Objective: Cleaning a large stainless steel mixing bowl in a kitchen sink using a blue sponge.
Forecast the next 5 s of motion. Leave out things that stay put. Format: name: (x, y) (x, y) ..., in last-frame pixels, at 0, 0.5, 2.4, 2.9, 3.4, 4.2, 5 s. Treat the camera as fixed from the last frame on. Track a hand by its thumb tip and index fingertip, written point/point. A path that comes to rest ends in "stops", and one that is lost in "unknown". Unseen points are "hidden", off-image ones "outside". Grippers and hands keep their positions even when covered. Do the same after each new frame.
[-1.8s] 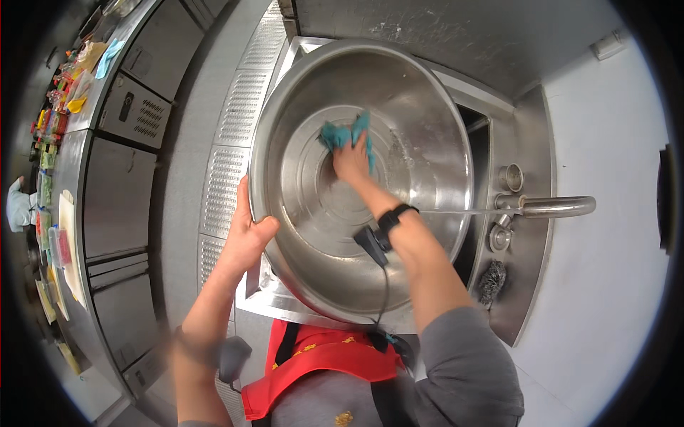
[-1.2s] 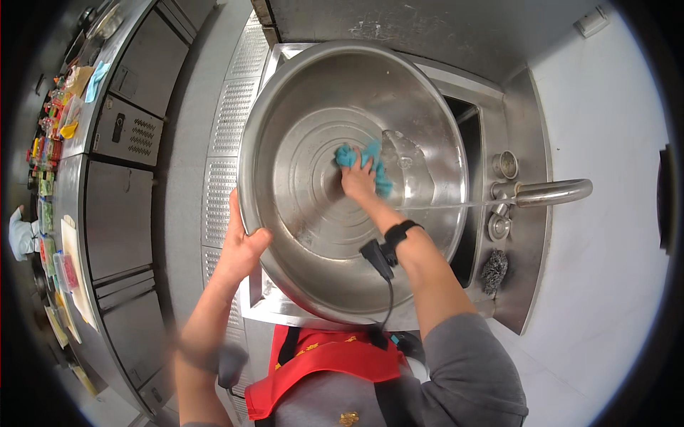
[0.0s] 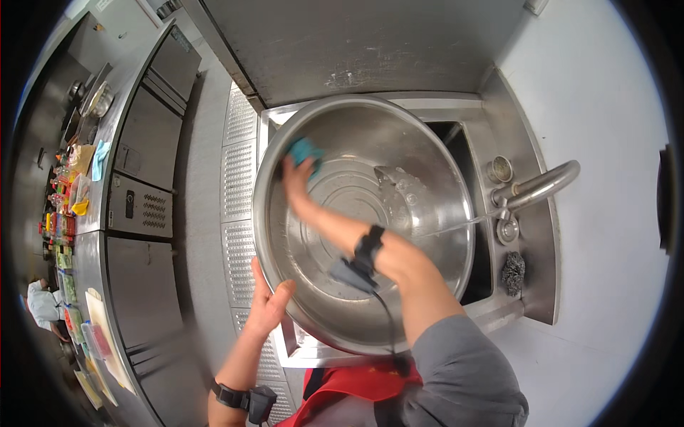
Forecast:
large stainless steel mixing bowl: (363, 224) (364, 235) (342, 237) (368, 241) (371, 253) (347, 231) (365, 241)
blue cleaning cloth: (305, 156) (439, 283) (432, 238) (363, 297) (401, 308) (438, 186) (355, 316)
left hand: (290, 280)/(269, 252) (272, 265)/(251, 243) (235, 228)/(220, 221) (323, 327)/(327, 321) (326, 323)/(334, 314) (265, 299)/(277, 303) (273, 290)/(283, 283)
right hand: (288, 155)/(311, 154) (434, 312)/(435, 299) (435, 267)/(427, 255) (369, 314)/(358, 300) (397, 321)/(395, 314) (451, 203)/(438, 194) (362, 326)/(364, 314)

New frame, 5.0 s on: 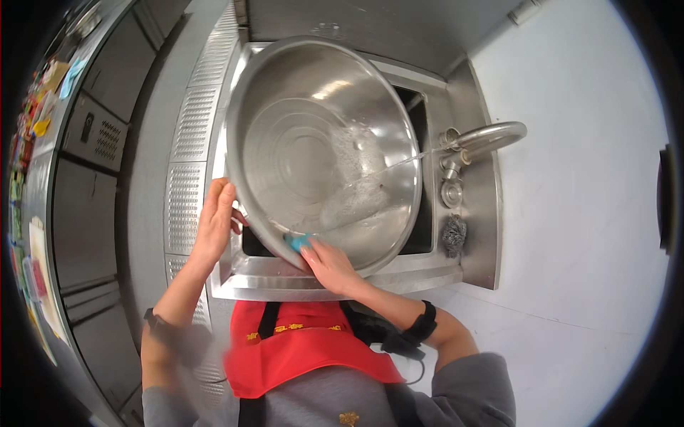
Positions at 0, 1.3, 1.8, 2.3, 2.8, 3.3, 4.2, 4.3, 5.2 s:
large stainless steel mixing bowl: (323, 158) (269, 190) (305, 156) (268, 140) (295, 133) (369, 149) (404, 167) (404, 161) (382, 160)
blue cleaning cloth: (299, 242) (203, 169) (262, 118) (255, 148) (283, 92) (382, 80) (445, 92) (444, 119) (358, 89)
left hand: (228, 184)/(237, 185) (187, 163)/(183, 142) (263, 108)/(262, 90) (267, 160)/(254, 126) (299, 100)/(291, 62) (406, 102)/(401, 52) (452, 111)/(464, 80) (448, 144)/(467, 114) (366, 93)/(366, 55)
right hand: (305, 252)/(308, 244) (235, 200)/(244, 149) (310, 243)/(311, 219) (266, 166)/(269, 141) (343, 141)/(336, 110) (439, 187)/(435, 152) (356, 253)/(361, 240) (354, 249)/(358, 239) (412, 210)/(427, 171)

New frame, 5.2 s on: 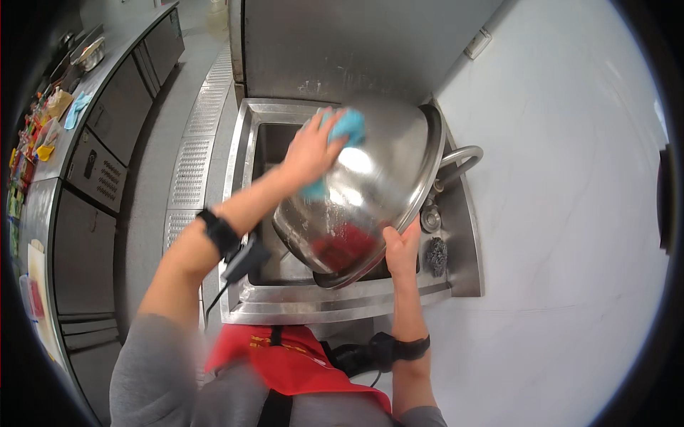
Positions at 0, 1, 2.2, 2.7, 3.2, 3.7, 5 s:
large stainless steel mixing bowl: (361, 192) (358, 185) (340, 181) (349, 184) (350, 187) (359, 186) (360, 189)
blue cleaning cloth: (338, 139) (346, 188) (356, 106) (312, 216) (389, 125) (382, 187) (306, 205)
left hand: (344, 141)/(341, 111) (339, 217)/(362, 182) (358, 97)/(363, 82) (305, 241)/(328, 210) (393, 131)/(401, 110) (370, 202)/(398, 188) (307, 223)/(307, 190)
right hand: (389, 228)/(398, 196) (392, 219)/(402, 195) (331, 262)/(344, 240) (357, 248)/(372, 216) (335, 270)/(352, 246) (347, 268)/(366, 240) (381, 230)/(392, 204)

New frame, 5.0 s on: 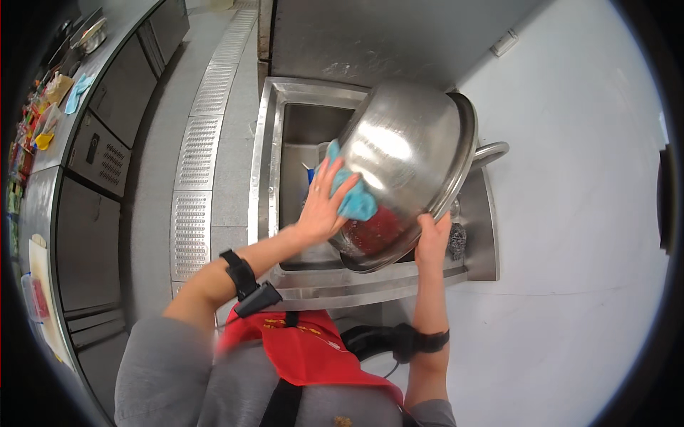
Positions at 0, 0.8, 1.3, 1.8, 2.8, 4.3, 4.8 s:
blue cleaning cloth: (351, 190) (395, 105) (403, 181) (403, 183) (407, 191) (364, 199) (403, 107)
left hand: (349, 208)/(354, 175) (400, 118)/(403, 88) (386, 198)/(421, 174) (380, 203)/(420, 183) (384, 221)/(426, 198) (346, 218)/(380, 192) (408, 109)/(409, 87)
right hand: (421, 217)/(431, 192) (376, 249)/(387, 232) (393, 239)/(412, 213) (420, 222)/(428, 202) (426, 216)/(435, 200) (408, 229)/(418, 210) (373, 253)/(381, 237)

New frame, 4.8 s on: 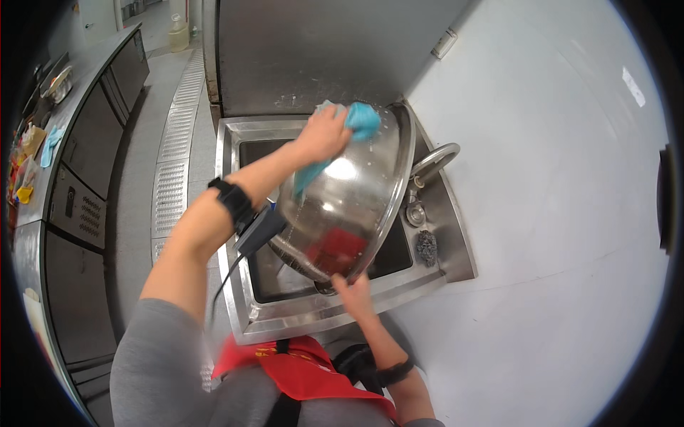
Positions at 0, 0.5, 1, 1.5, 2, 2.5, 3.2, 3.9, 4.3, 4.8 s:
blue cleaning cloth: (344, 130) (364, 156) (326, 231) (368, 130) (346, 240) (349, 135) (346, 244) (361, 126) (344, 182) (385, 144)
left hand: (349, 131)/(348, 109) (368, 155)/(384, 130) (320, 252)/(348, 226) (379, 129)/(384, 108) (332, 256)/(358, 250) (349, 134)/(353, 113) (341, 267)/(361, 258) (367, 119)/(374, 105) (330, 209)/(354, 179) (392, 144)/(400, 127)
right hand: (340, 275)/(346, 259) (325, 288)/(333, 269) (356, 257)/(365, 228) (345, 271)/(355, 241) (343, 282)/(351, 258) (393, 235)/(399, 222) (395, 241)/(387, 227) (340, 288)/(348, 274) (390, 238)/(383, 232) (325, 292)/(328, 287)

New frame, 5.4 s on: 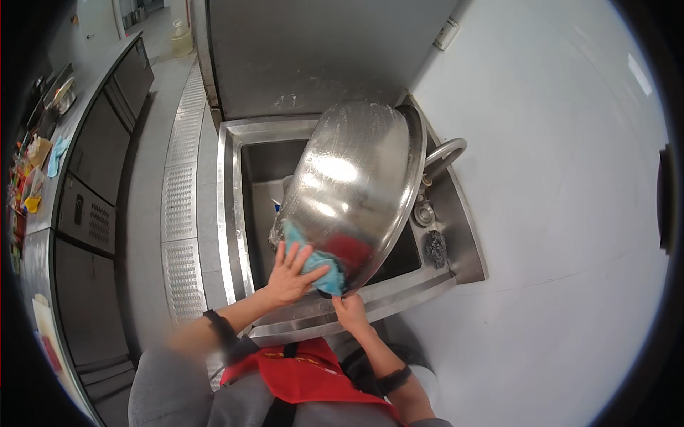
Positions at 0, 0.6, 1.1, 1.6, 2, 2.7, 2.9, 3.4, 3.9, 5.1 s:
blue cleaning cloth: (315, 263) (387, 144) (375, 156) (355, 137) (327, 230) (255, 235) (248, 228) (320, 181) (286, 216) (294, 179)
left hand: (313, 279)/(330, 262) (399, 136)/(410, 124) (377, 164)/(392, 136) (355, 133)/(364, 105) (313, 254)/(340, 229) (244, 231)/(251, 222) (247, 234)/(254, 225) (318, 184)/(315, 162) (286, 223)/(292, 225) (294, 177)/(296, 181)
right hand: (333, 295)/(336, 284) (342, 283)/(354, 266) (384, 221)/(390, 208) (326, 297)/(338, 282) (383, 238)/(386, 230) (396, 258)/(396, 251) (398, 256)/(398, 251) (391, 262)/(394, 256) (388, 261)/(386, 258) (390, 282)/(377, 283)

